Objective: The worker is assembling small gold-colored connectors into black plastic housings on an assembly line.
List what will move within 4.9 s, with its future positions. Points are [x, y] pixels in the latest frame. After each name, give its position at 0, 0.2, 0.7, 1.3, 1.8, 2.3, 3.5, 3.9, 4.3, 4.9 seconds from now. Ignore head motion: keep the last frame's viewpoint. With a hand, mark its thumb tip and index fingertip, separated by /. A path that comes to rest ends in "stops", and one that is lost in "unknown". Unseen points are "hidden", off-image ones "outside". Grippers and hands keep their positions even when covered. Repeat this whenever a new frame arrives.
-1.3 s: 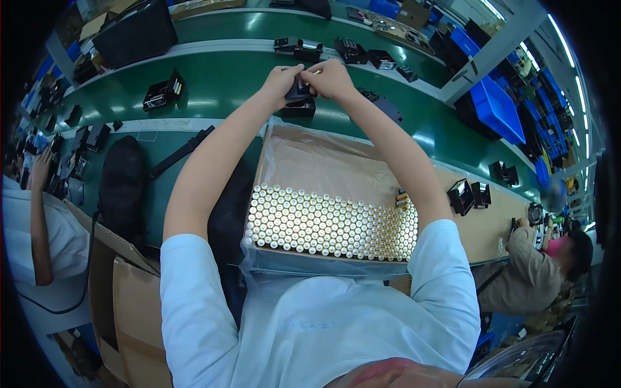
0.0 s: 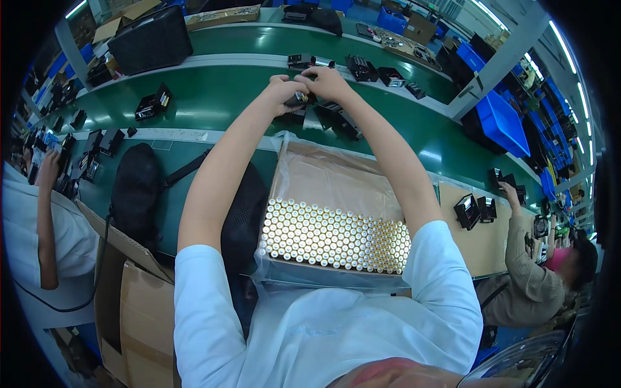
black plastic housing: [293, 107] [292, 106] [205, 101] stops
black plastic housing: [337, 118] [337, 118] [324, 117] [342, 102] [351, 108] [349, 116] [337, 118] stops
small bunch of gold batteries: hidden hidden hidden [410, 190] [409, 186] [406, 190] [357, 96] [340, 114] [341, 109] [334, 106]
left hand: [306, 87]/[290, 78] [299, 94]/[283, 76] [279, 81]/[270, 63] [331, 90]/[328, 80] [346, 98]/[339, 86] [348, 109]/[340, 97] [339, 99]/[331, 97] [335, 98]/[325, 96] [334, 99]/[327, 93] [338, 111]/[326, 93]
right hand: [299, 80]/[305, 76] [294, 80]/[295, 87] [318, 106]/[316, 99] [398, 163]/[403, 159] [410, 194]/[417, 189] [411, 195]/[415, 189] [353, 109]/[353, 107] [349, 117]/[352, 119] [344, 115]/[352, 115] [423, 184]/[430, 178]

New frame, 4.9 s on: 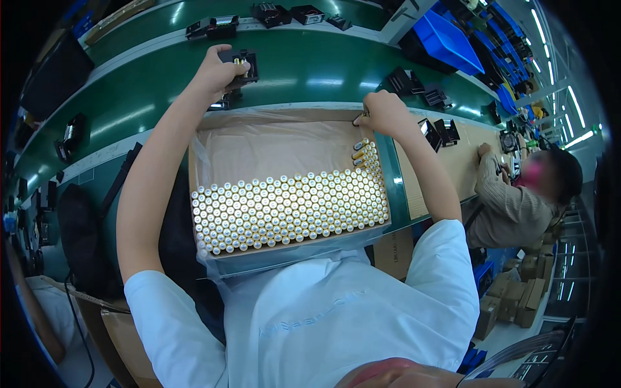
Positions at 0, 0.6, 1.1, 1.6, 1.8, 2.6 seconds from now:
black plastic housing: [237, 75] [240, 73] [217, 73] [176, 88] stops
black plastic housing: [403, 82] [403, 82] [403, 82] [340, 71] [322, 87] [304, 88]
small bunch of gold batteries: [238, 63] [242, 72] [221, 68] [189, 79] [175, 85] [175, 85]
gold cylindrical battery: [366, 111] [260, 58] [227, 67] [196, 79] [182, 85] [182, 85]
left hand: [246, 66]/[230, 51] [246, 66]/[234, 53] [213, 64]/[204, 48] [225, 64]/[232, 38] [264, 81]/[279, 60] [252, 76]/[253, 73]
right hand: [367, 119]/[373, 111] [266, 53]/[263, 44] [274, 73]/[273, 57] [337, 71]/[335, 64] [300, 84]/[292, 74] [374, 155]/[357, 154]

